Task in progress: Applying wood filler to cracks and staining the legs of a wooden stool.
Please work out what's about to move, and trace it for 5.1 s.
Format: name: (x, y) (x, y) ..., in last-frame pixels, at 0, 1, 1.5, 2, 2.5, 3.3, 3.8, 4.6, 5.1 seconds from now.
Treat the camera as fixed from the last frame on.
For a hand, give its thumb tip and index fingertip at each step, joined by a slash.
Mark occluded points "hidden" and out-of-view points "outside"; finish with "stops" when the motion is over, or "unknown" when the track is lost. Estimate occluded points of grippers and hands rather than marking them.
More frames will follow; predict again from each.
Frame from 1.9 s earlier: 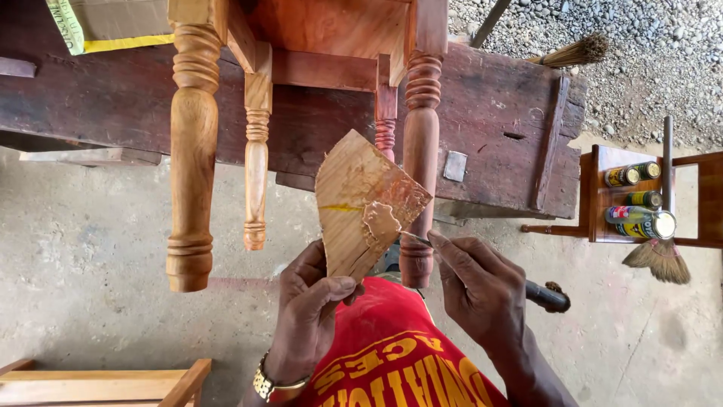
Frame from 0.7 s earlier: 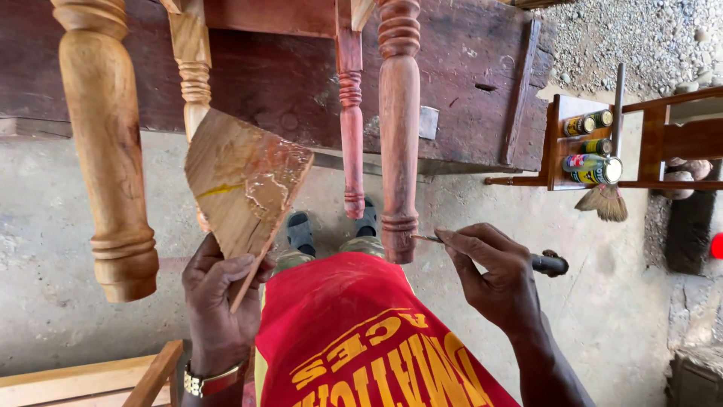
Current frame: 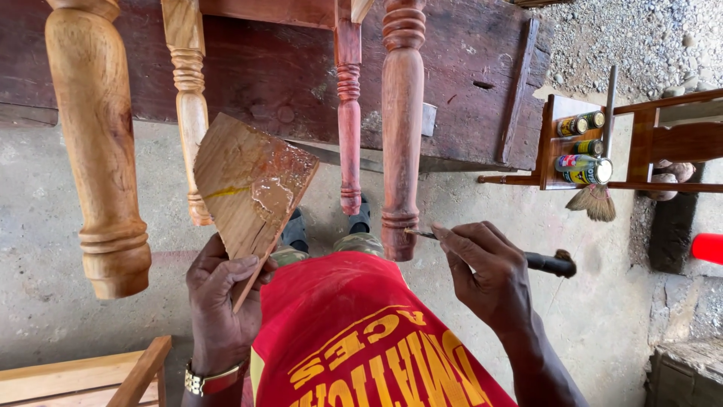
wedge-shaped wooden board with filler: (251, 184) (255, 188) (257, 190) (259, 190) (266, 193) (271, 192) (274, 191) (280, 192) (281, 194)
black-handled chisel: (495, 251) (502, 290) (494, 285) (490, 276) (491, 299) (493, 299) (491, 300) (489, 299) (493, 308)
left hand: (245, 262)/(248, 227) (247, 261)/(251, 229) (248, 262)/(254, 229) (251, 261)/(255, 230) (254, 264)/(261, 232) (260, 262)/(268, 232) (263, 261)/(271, 232) (269, 262)/(274, 230) (270, 263)/(275, 229)
right hand: (444, 247)/(435, 228) (440, 266)/(434, 247) (451, 263)/(439, 235) (448, 260)/(439, 233) (433, 274)/(431, 254) (438, 268)/(436, 248) (436, 270)/(434, 252) (438, 270)/(436, 248) (439, 278)/(436, 265)

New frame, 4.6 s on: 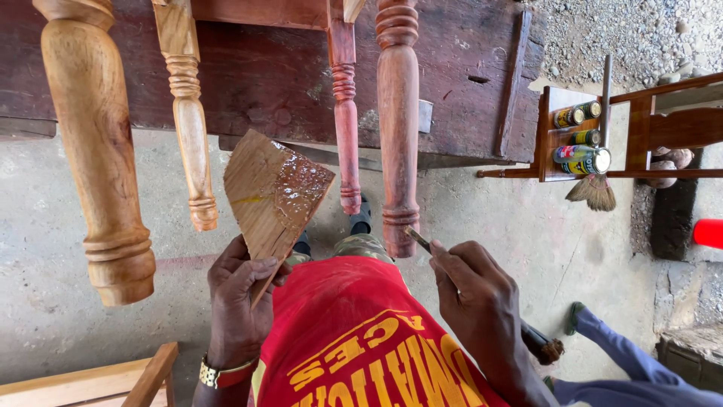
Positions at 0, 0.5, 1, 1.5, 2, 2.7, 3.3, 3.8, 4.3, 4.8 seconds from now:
wedge-shaped wooden board with filler: (275, 194) (275, 196) (277, 198) (279, 197) (281, 199) (332, 213) (307, 218) (293, 225) (334, 222) (336, 223)
black-handled chisel: (486, 294) (490, 304) (487, 298) (488, 295) (485, 295) (447, 292) (432, 310) (461, 299) (479, 293) (477, 297)
left hand: (266, 265)/(270, 232) (266, 265)/(271, 231) (267, 266)/(273, 232) (269, 266)/(275, 233) (271, 268)/(277, 236) (305, 301)/(315, 260) (289, 320)/(297, 255) (277, 321)/(275, 256) (314, 316)/(315, 260) (315, 317)/(316, 261)
right hand: (434, 267)/(431, 245) (435, 275)/(432, 262) (434, 269)/(434, 254) (435, 266)/(434, 249) (429, 270)/(428, 254) (410, 278)/(412, 258) (407, 299)/(402, 286) (416, 284)/(412, 267) (428, 280)/(423, 261) (425, 285)/(419, 264)

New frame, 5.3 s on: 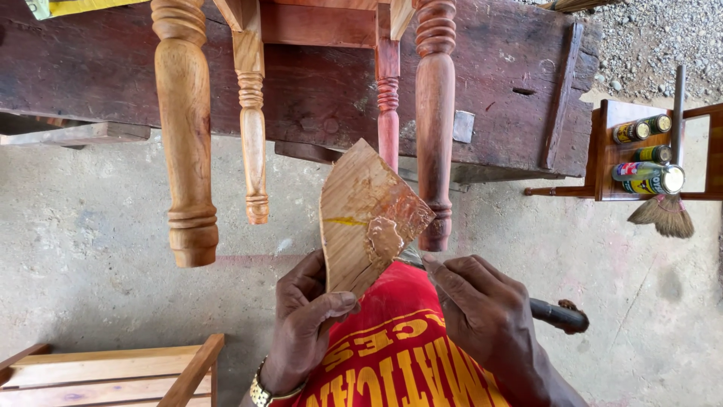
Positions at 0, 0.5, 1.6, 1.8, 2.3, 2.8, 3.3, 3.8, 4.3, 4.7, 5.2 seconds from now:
wedge-shaped wooden board with filler: (367, 216) (309, 215) (305, 215) (306, 215) (309, 216) (308, 217) (308, 216) (307, 217) (311, 217) stops
black-handled chisel: (497, 293) (502, 263) (542, 240) (550, 243) (558, 251) (554, 262) (531, 257) (513, 257) (544, 266) (544, 269) (515, 272)
left hand: (343, 300)/(346, 245) (297, 290)/(301, 256) (295, 284)/(299, 248) (296, 284)/(299, 247) (297, 283)/(302, 251) stops
right hand: (436, 280)/(430, 261) (466, 251)/(458, 245) (474, 233)/(461, 215) (478, 231)/(466, 213) (480, 239)/(465, 217) (472, 245)/(457, 221) (467, 240)/(462, 223) (462, 237)/(459, 223) (463, 245)/(451, 218) (466, 239)/(454, 224) (461, 251)/(459, 237)

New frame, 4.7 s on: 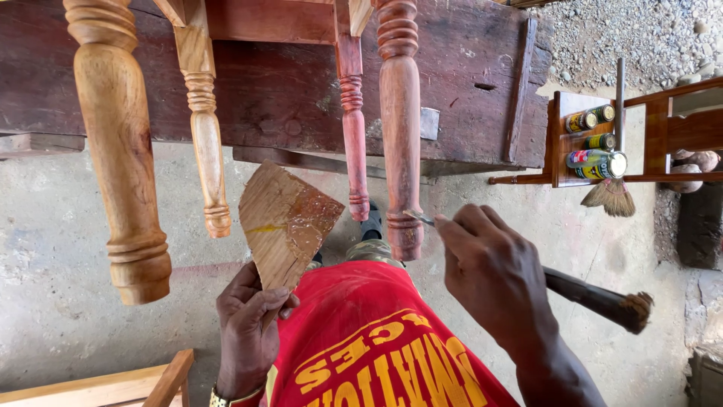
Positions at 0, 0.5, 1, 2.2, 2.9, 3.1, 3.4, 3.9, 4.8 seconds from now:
wedge-shaped wooden board with filler: (286, 225) (290, 224) (290, 223) (291, 226) (298, 227) (287, 226) (294, 226) (191, 276) (250, 260)
black-handled chisel: (529, 270) (500, 273) (498, 282) (502, 298) (502, 308) (483, 283) (473, 239) (489, 178) (488, 176)
left hand: (278, 293)/(282, 262) (279, 292)/(284, 257) (281, 291)/(283, 259) (282, 293)/(286, 260) (288, 292)/(290, 262) (278, 291)/(281, 269) (300, 307)/(296, 266) (260, 348)/(229, 309) (308, 328)/(278, 288)
right hand: (450, 242)/(437, 227) (445, 254)/(443, 240) (443, 262)/(440, 249) (447, 274)/(443, 259) (450, 283)/(450, 269) (460, 275)/(462, 264) (463, 237)/(460, 228) (486, 161)/(480, 156) (482, 153)/(475, 157)

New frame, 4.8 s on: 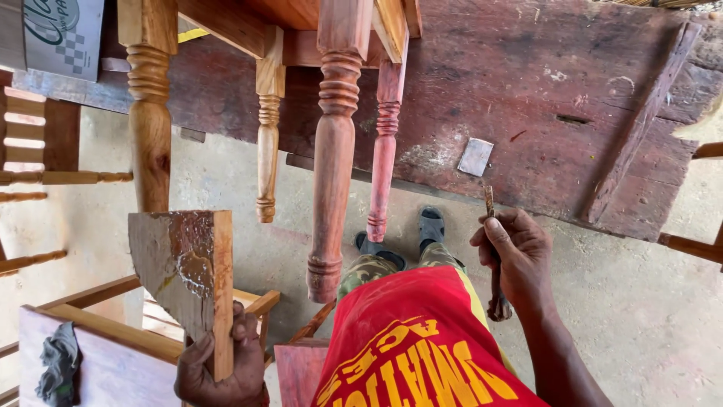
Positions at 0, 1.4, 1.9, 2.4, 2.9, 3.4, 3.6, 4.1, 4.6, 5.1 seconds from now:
wedge-shaped wooden board with filler: (186, 271) (88, 225) (107, 213) (55, 203) (63, 206) (230, 211) (258, 213) (249, 208) (169, 255) (141, 322)
black-handled chisel: (494, 252) (368, 250) (373, 258) (344, 221) (326, 245) (190, 210) (136, 197) (141, 204) (224, 217) (215, 219)
wooden stool with turned legs: (288, 74) (288, 74) (288, 74) (290, 56) (298, 63) (318, 45) (318, 39) (306, 27) (299, 57) (299, 57)
left hand: (202, 343)/(213, 298) (95, 271)/(104, 247) (120, 249)/(126, 227) (104, 221)/(99, 216) (112, 227)/(103, 229) (253, 218)/(250, 222) (275, 217)/(277, 223) (267, 205)/(268, 210) (191, 273)/(190, 273) (153, 349)/(167, 335)
right hand: (493, 221)/(486, 223) (392, 207)/(392, 198) (411, 218)/(404, 200) (373, 173)/(356, 173) (312, 195)/(335, 183) (151, 199)/(190, 173) (94, 200)/(123, 172) (88, 182)/(116, 163) (193, 196)/(201, 194) (190, 184)/(191, 193)

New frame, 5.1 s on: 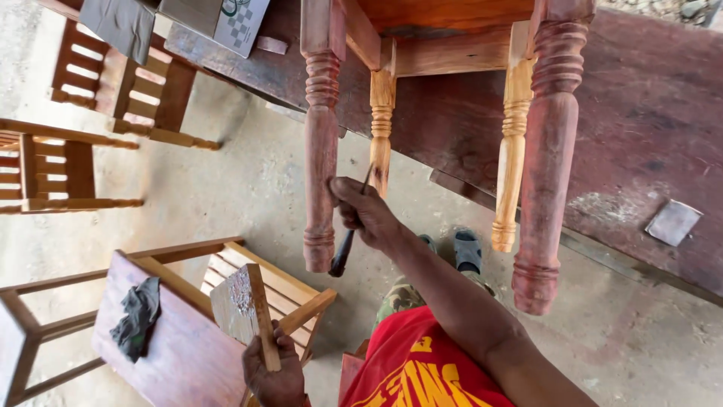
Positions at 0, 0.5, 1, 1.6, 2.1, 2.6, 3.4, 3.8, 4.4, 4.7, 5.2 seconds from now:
wedge-shaped wooden board with filler: (242, 308) (254, 283) (250, 208) (247, 185) (239, 187) (230, 190) (240, 149) (477, 252) (722, 359) outside (664, 285)
black-handled chisel: (354, 222) (372, 181) (458, 255) (416, 229) (369, 212) (386, 197) (432, 301) outside outside outside outside
left hand: (250, 339)/(263, 327) (261, 327)/(274, 310) (267, 256)/(279, 246) (281, 239)/(270, 221) (277, 245)/(265, 227) (274, 246)/(261, 230) (283, 228)/(301, 234) unknown
right hand: (339, 181)/(333, 190) (351, 135)/(356, 159) (461, 208)/(447, 221) (383, 217)/(372, 202) (322, 206)/(314, 198) (355, 185)/(350, 176) (413, 293)/(411, 287) outside outside outside outside

